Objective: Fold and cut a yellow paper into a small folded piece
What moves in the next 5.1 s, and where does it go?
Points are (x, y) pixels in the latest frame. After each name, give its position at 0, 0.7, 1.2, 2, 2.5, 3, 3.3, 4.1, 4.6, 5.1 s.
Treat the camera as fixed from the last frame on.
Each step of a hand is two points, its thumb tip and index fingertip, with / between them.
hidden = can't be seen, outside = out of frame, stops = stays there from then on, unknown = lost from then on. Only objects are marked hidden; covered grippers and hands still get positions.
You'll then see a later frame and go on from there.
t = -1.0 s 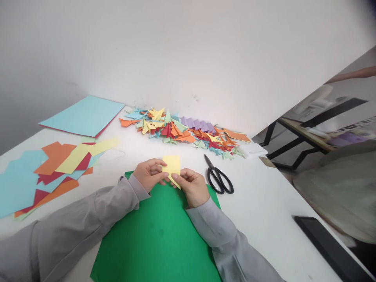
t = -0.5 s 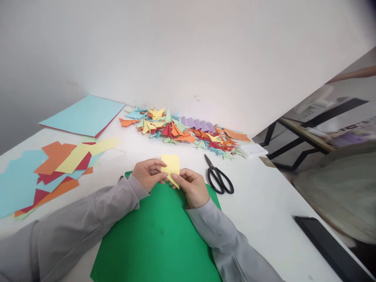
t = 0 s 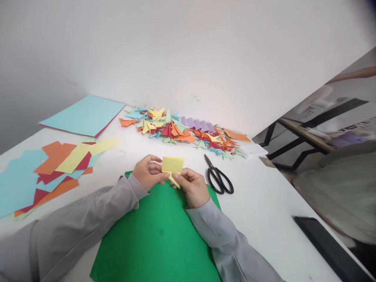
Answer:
small folded yellow paper: (172, 168) (173, 167) (173, 167) (173, 167) (172, 167) (170, 170) (170, 169) (167, 171) (166, 169) (165, 166)
left hand: (172, 177)/(161, 163) (172, 178)/(162, 163) (174, 176)/(168, 178) (170, 167)/(167, 177) (175, 175)/(170, 181) (174, 182)/(171, 183) (174, 181)/(170, 184) (171, 179)/(167, 185) (170, 177)/(167, 183) (168, 173)/(166, 180)
right hand: (172, 174)/(174, 177) (173, 174)/(176, 176) (174, 174)/(177, 177) (174, 174)/(177, 178) (173, 175)/(176, 178) (172, 177)/(175, 180) (172, 178)/(175, 180) (167, 179)/(170, 186) (168, 177)/(174, 187) (169, 173)/(176, 185)

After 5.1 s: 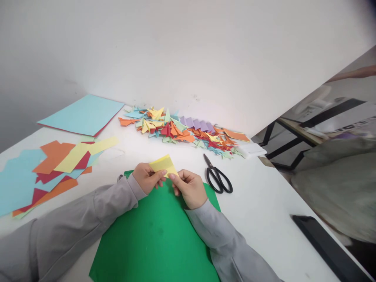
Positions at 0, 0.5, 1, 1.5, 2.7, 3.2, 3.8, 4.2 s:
left hand: (168, 172)/(166, 180) (170, 169)/(164, 177) (171, 176)/(166, 184) (173, 175)/(167, 183) (175, 178)/(169, 180) (174, 178)/(164, 182) (176, 176)/(166, 181) (173, 171)/(165, 182)
right hand: (169, 173)/(176, 184) (173, 172)/(178, 183) (167, 178)/(171, 185) (167, 176)/(175, 186) (170, 175)/(175, 186) (170, 176)/(171, 187) (165, 180)/(165, 186) (166, 181)/(166, 187)

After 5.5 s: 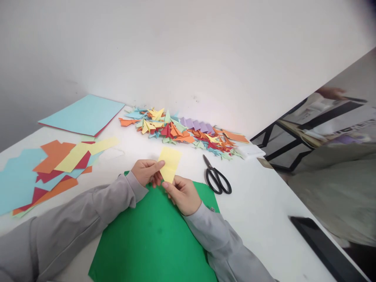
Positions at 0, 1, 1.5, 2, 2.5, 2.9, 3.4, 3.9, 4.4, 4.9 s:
small folded yellow paper: (169, 164) (171, 169) (172, 169) (174, 171) (167, 166) (166, 166) (165, 165) (164, 163) (163, 160) (165, 159)
left hand: (168, 162)/(161, 175) (168, 167)/(164, 175) (166, 159)/(163, 175) (171, 170)/(164, 175) (172, 177)/(168, 174) (171, 179)/(166, 163) (169, 177)/(162, 160) (167, 172)/(160, 157) (165, 168)/(163, 162) (167, 169)/(164, 160)
right hand: (162, 182)/(170, 193) (166, 179)/(166, 184) (168, 175)/(168, 185) (163, 182)/(163, 184) (169, 177)/(171, 182) (167, 179)/(176, 185) (167, 177)/(180, 185) (171, 173)/(178, 183) (174, 171)/(177, 181) (174, 173)/(174, 179)

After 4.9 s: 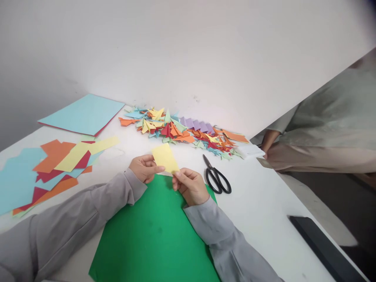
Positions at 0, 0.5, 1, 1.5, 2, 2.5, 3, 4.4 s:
small folded yellow paper: (166, 158) (169, 167) (168, 165) (166, 161) (163, 164) (163, 161) (165, 159) (168, 164)
left hand: (168, 169)/(164, 160) (173, 176)/(170, 167) (172, 175)/(169, 163) (169, 170)/(164, 161) (172, 175)/(167, 166) (170, 170)/(168, 164) (168, 165)/(169, 163) (162, 165)/(163, 165)
right hand: (174, 173)/(174, 178) (168, 178)/(171, 183) (168, 176)/(181, 184) (169, 174)/(177, 184) (168, 176)/(180, 184) (174, 170)/(183, 182) (180, 166)/(183, 181) (186, 163)/(187, 172)

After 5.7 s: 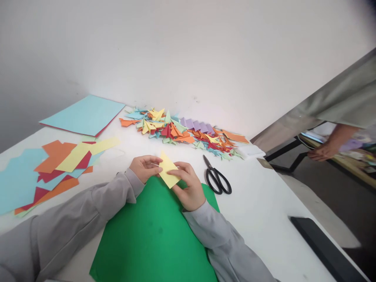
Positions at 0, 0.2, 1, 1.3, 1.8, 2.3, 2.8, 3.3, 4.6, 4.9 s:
left hand: (165, 170)/(162, 162) (167, 173)/(165, 165) (172, 178)/(171, 167) (172, 179)/(168, 160) (173, 176)/(169, 173) (173, 175)/(168, 172) (175, 176)/(170, 178) (174, 171)/(166, 180) (174, 181)/(168, 182) (175, 179)/(165, 181)
right hand: (172, 180)/(167, 173) (167, 182)/(167, 175) (171, 174)/(176, 168) (170, 175)/(171, 173) (170, 174)/(170, 174) (170, 174)/(172, 176) stops

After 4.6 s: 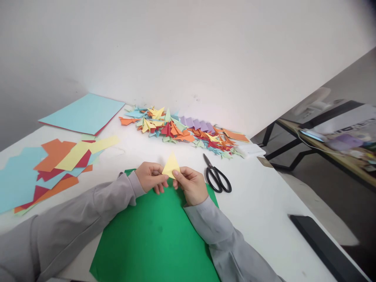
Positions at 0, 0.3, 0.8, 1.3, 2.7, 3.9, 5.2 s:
small folded yellow paper: (171, 166) (171, 166) (172, 166) (172, 167) (168, 173) (167, 169) (165, 167)
left hand: (174, 179)/(167, 180) (175, 178)/(165, 179) (167, 176)/(166, 178) (166, 179)/(165, 179) (174, 181)/(167, 188) (174, 179)/(165, 185) (172, 174)/(163, 181)
right hand: (173, 171)/(172, 175) (172, 171)/(172, 175) (174, 170)/(174, 175) (174, 171)/(173, 176) (173, 175)/(171, 178) (167, 178)/(177, 190) (187, 162)/(185, 183)

